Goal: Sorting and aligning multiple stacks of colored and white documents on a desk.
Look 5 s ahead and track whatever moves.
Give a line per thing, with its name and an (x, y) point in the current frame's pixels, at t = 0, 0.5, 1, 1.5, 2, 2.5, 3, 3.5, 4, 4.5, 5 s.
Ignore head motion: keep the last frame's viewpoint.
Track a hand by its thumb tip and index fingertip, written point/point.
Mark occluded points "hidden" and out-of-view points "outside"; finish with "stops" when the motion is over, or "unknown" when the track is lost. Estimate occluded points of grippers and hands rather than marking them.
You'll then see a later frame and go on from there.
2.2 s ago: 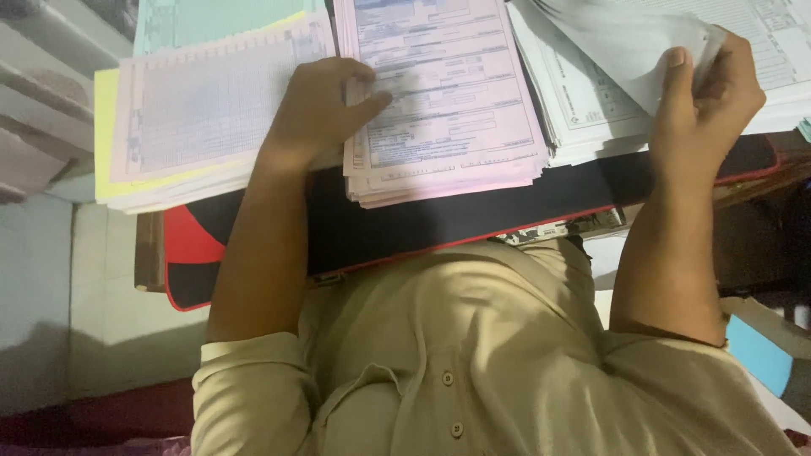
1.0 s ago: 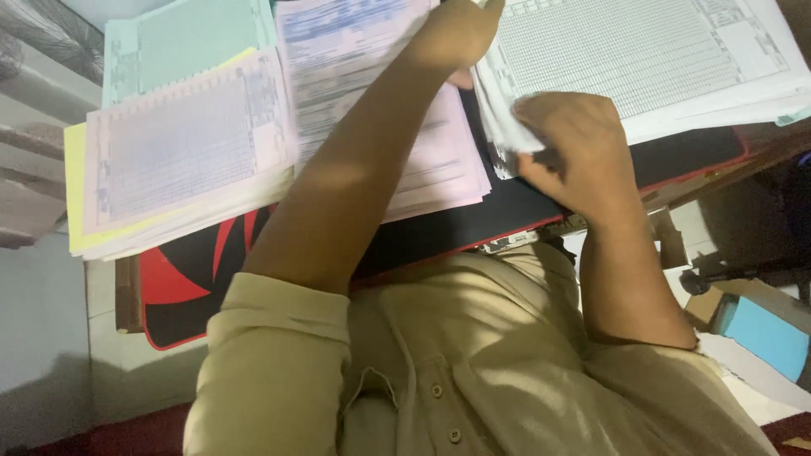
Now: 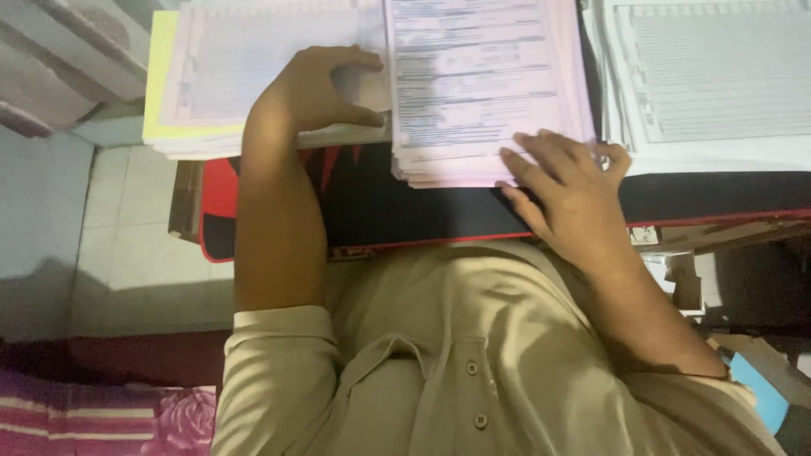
pink forms with blue print: (479, 63) (479, 63) (479, 63) (485, 58) (494, 48) (513, 13) outside outside (533, 63) (509, 53) (504, 63)
left hand: (378, 119)/(378, 69) (413, 61)/(401, 53) (426, 75)/(406, 38) (428, 76)/(409, 38) (431, 77)/(409, 34) (439, 49)/outside outside outside (432, 17)/(428, 36) (391, 23)/(383, 51) (403, 54)/(407, 65)
right hand: (503, 184)/(505, 157) (533, 171)/(540, 143) (578, 55)/(587, 12) (570, 56)/(576, 8) (561, 42)/(570, 6) outside outside outside (605, 15)/outside (575, 45)/(574, 11) (556, 72)/(583, 14)

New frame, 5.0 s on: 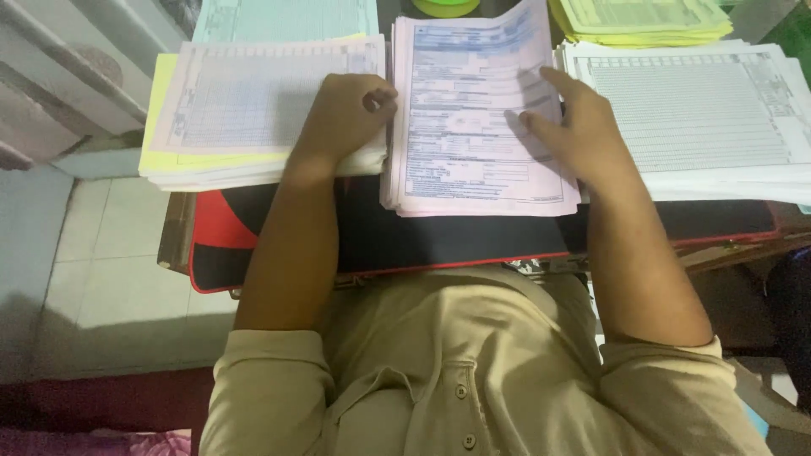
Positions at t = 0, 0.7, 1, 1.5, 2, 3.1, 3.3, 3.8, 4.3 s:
pink forms with blue print: (482, 111) (505, 53) (505, 53) (505, 53) (505, 53) (505, 53) (505, 53) hidden hidden
pink grid-printed sheet: (260, 96) (259, 93) (325, 93) (421, 118) (420, 119) (495, 140) (491, 140) (478, 117) (472, 118)
left hand: (390, 100)/(394, 109) (339, 96)/(343, 92) (363, 74)/(376, 62) (440, 210)/(454, 153) (447, 184)/(447, 170) (471, 232)/(461, 192) (444, 212)/(425, 160) (432, 198)/(419, 157) (440, 212)/(418, 153)
right hand: (526, 118)/(546, 70) (541, 167)/(535, 157) (508, 191)/(502, 176) (525, 179)/(515, 161) (487, 206)/(480, 187) (534, 210)/(521, 192) (542, 207)/(531, 188) (538, 151)/(554, 124) (526, 147)/(537, 125)

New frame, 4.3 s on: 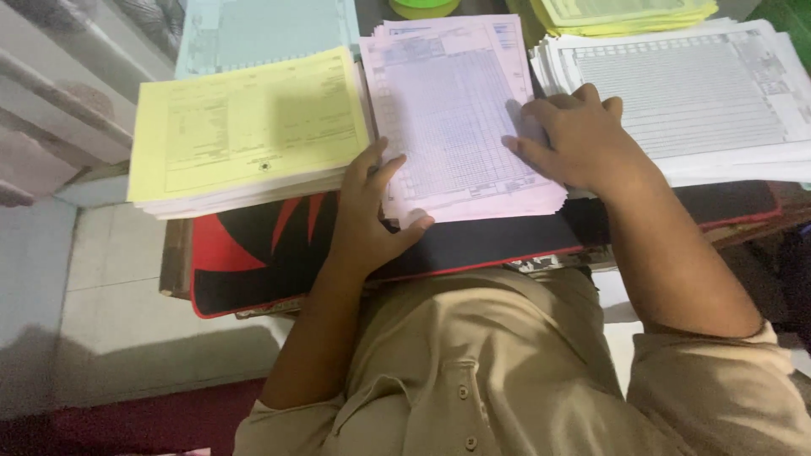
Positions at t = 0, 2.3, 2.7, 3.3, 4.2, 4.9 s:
pink grid-printed sheet: (454, 120) (476, 132) stops
yellow form: (247, 124) (458, 37) outside outside (630, 19) (630, 19)
white table-printed sheet: hidden (234, 129) (234, 129) (239, 126) (530, 101) (663, 120)
left hand: (433, 216)/(405, 159) (406, 159)/(372, 145) (347, 168)/(340, 138) (348, 145)/(332, 131) (362, 173)/(352, 158) (359, 168)/(343, 144)
right hand: (516, 142)/(525, 118) (552, 69)/(529, 40) outside outside (671, 105)/(654, 107) (692, 135)/(670, 134)

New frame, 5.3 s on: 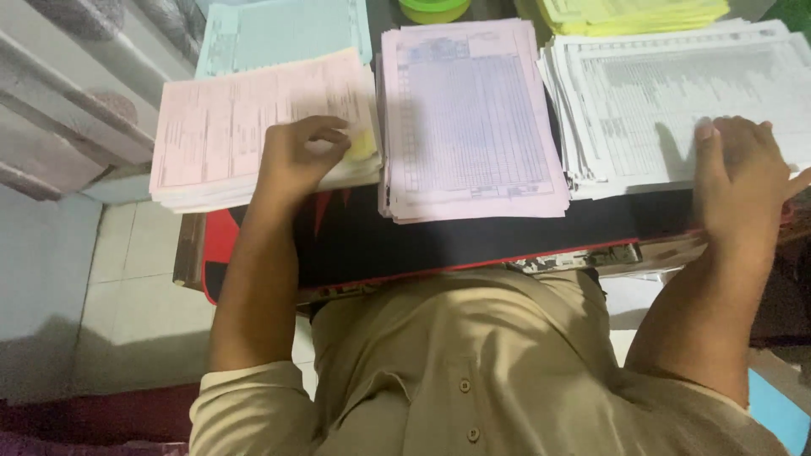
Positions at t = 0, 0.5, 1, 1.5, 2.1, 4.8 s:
white table-printed sheet: (691, 108) (639, 100) stops
pink form with black print: (260, 124) (347, 118) (508, 108) (488, 111) (471, 116) (464, 108)
left hand: (344, 143)/(348, 128) (412, 161)/(411, 160) (537, 182)/(523, 125) (366, 95)/(352, 91) (386, 113)/(391, 113) (368, 100)/(369, 107)
right hand: (709, 123)/(710, 161) (472, 278)/(470, 203) (526, 191)/(567, 135) (555, 67)/(559, 36) (508, 236)/(488, 196) unknown

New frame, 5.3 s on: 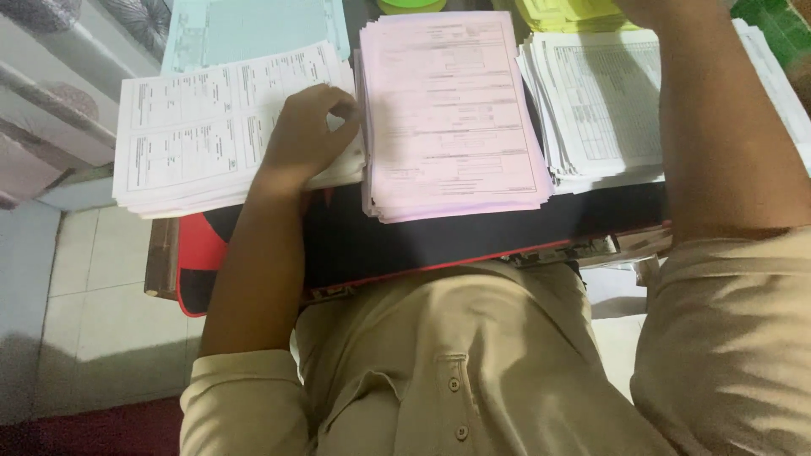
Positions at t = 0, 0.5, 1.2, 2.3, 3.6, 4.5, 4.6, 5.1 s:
white four-panel form: (228, 124) (228, 124) (248, 118) (240, 119) (623, 101) (671, 89) (680, 80) (680, 80)
pink form with black print: hidden hidden hidden (331, 126) (331, 126) (236, 110) (227, 120) (422, 178)
left hand: (355, 112)/(355, 118) (339, 158)/(342, 140) (351, 143)/(310, 124) (317, 97)/(276, 94) (355, 140)/(338, 128) (331, 114)/(330, 109) (321, 90)/(320, 82) (478, 74)/(489, 38)

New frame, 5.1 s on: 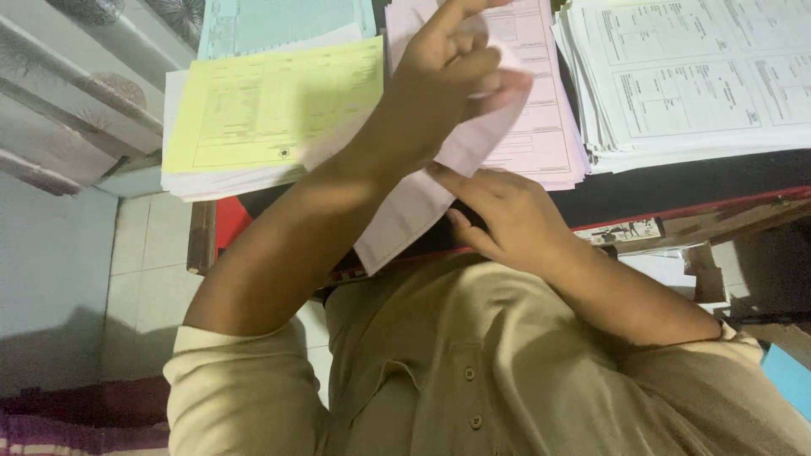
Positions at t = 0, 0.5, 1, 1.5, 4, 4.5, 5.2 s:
pink form with black print: (437, 165) (467, 121) (457, 112) (493, 86) (498, 80) stops
yellow form: (272, 108) (272, 108) (272, 108) (272, 108) outside outside outside
left hand: (493, 52)/(508, 11) (373, 40)/(374, 20) (375, 95)/(379, 78) (368, 160)/(367, 114) (361, 114)/(368, 105) (366, 116)/(350, 96) (360, 133)/(364, 109)
right hand: (455, 208)/(435, 174) (567, 114)/(558, 81) (472, 207)/(458, 190) (480, 179)/(465, 165) outside (523, 193)/(504, 173) (454, 277)/(448, 281)

